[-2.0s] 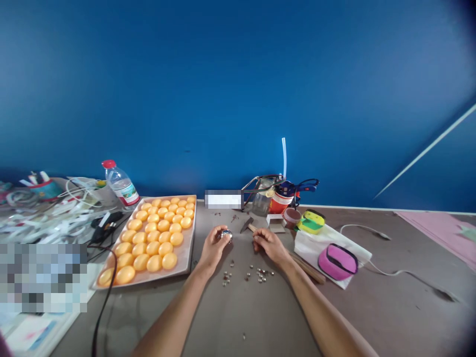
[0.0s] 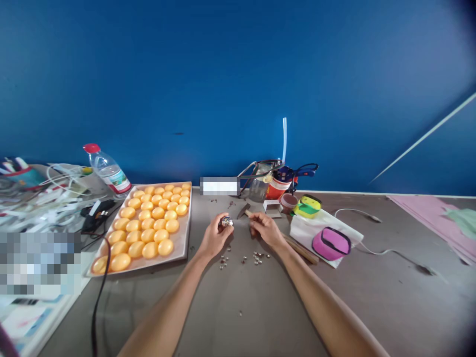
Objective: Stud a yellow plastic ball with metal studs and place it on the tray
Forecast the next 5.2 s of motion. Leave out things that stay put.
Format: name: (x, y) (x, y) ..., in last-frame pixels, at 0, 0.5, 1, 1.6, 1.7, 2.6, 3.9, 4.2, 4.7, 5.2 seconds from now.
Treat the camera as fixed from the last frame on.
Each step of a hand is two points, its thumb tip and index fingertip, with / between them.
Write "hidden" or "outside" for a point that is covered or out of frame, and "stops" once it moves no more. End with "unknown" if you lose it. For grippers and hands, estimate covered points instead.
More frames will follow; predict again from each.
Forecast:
pink zip pouch with black trim: hidden hidden (372, 304) (372, 304) (372, 304) (342, 289) (245, 231) (237, 222) stops
right hand: (250, 223)/(250, 221) (248, 222)/(248, 224) (254, 220)/(252, 220) (249, 226)/(246, 227) (248, 226)/(247, 229) (339, 265)/(332, 259) (260, 242)/(249, 241) (247, 234)/(239, 233) stops

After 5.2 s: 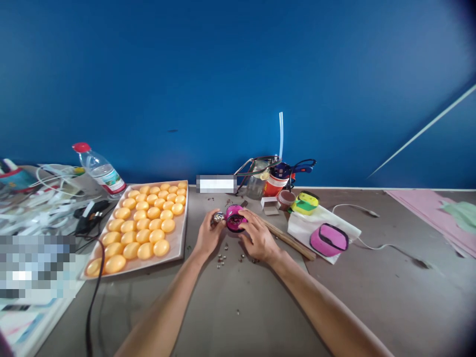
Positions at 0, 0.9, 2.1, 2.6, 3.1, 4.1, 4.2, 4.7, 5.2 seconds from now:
metal-studded ball: (218, 217) (220, 219) (229, 227) (213, 216) (215, 217) (231, 227) (232, 228) stops
left hand: (225, 220)/(220, 211) (226, 223)/(221, 212) (232, 234)/(230, 220) (220, 221)/(212, 210) (221, 222)/(215, 211) (234, 235)/(234, 220) (234, 236)/(235, 221) (237, 237)/(238, 223) (235, 237)/(238, 224)
right hand: (244, 233)/(238, 229) (250, 227)/(241, 226) (248, 232)/(240, 229) (254, 227)/(247, 228) (248, 252)/(243, 258) (251, 225)/(245, 224) (250, 226)/(245, 224) (243, 234)/(242, 235) (242, 236)/(240, 237)

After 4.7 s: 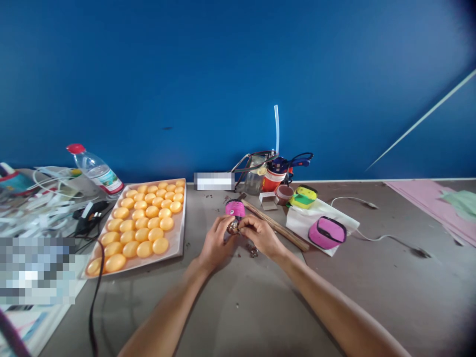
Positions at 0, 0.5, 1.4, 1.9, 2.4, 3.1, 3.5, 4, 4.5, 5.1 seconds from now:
metal-studded ball: (233, 227) (233, 227) (234, 226) (234, 227) (223, 223) (224, 219) (224, 218) (219, 215) (221, 219) (229, 223)
left hand: (235, 233)/(235, 219) (233, 232)/(236, 219) (233, 233)/(238, 220) (235, 233)/(235, 219) (230, 227)/(227, 217) (225, 223)/(225, 211) (222, 222)/(225, 210) (220, 218)/(220, 208) (223, 221)/(223, 211) (231, 229)/(233, 215)
right hand: (241, 230)/(239, 231) (240, 231)/(238, 233) (239, 230)/(242, 233) (241, 226)/(244, 230) (243, 225)/(243, 225) (243, 224)/(243, 225) (243, 225)/(242, 226) (242, 239)/(236, 243) (240, 251)/(238, 257) (241, 230)/(240, 230)

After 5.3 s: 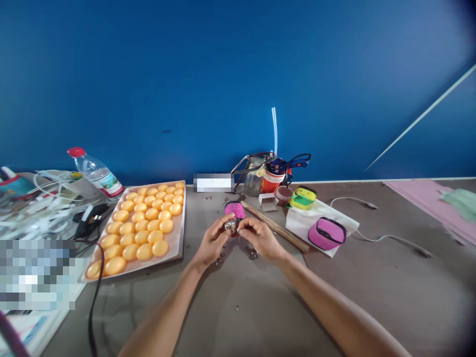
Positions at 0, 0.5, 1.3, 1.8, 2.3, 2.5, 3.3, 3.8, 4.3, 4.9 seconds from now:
metal-studded ball: (231, 226) (232, 225) (231, 225) (227, 223) (219, 221) (218, 219) (209, 216) stops
left hand: (231, 230)/(234, 217) (234, 231)/(236, 219) (233, 231)/(232, 216) (231, 229)/(228, 217) (223, 226)/(219, 215) (223, 224)/(219, 214) (202, 216)/(212, 219) (204, 215)/(207, 208) (207, 214)/(208, 211) (201, 211)/(210, 210)
right hand: (240, 231)/(240, 232) (240, 231)/(239, 234) (240, 231)/(239, 233) (243, 232)/(242, 233) (239, 240)/(236, 244) stops

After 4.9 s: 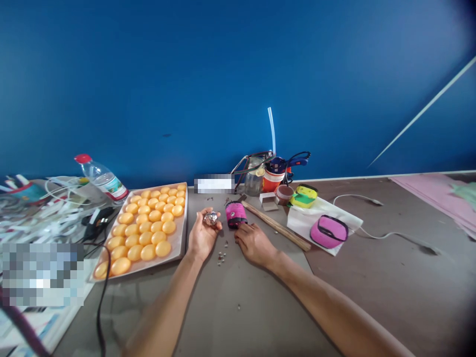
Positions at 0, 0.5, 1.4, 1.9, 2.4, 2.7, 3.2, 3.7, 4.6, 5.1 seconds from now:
left hand: (201, 213)/(211, 211) (212, 215)/(213, 215) (211, 214)/(211, 218) (208, 214)/(210, 217) stops

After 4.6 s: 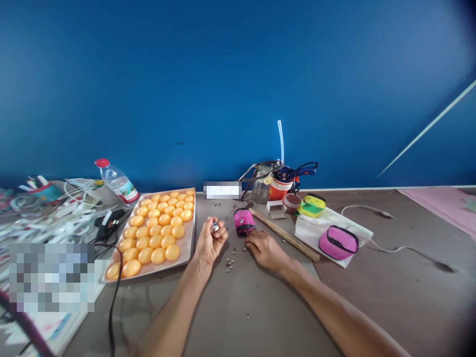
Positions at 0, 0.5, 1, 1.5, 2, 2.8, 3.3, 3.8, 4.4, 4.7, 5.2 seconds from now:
wooden-handled hammer: (281, 232) (281, 232) (276, 228) (277, 227) (243, 234) stops
right hand: (249, 243)/(247, 248) (249, 242)/(247, 247) (271, 221)/(268, 221) (273, 224)/(272, 226) (250, 238)/(256, 246) (250, 242)/(248, 244) (250, 241)/(249, 244) (250, 241)/(250, 246) (249, 242)/(251, 249) stops

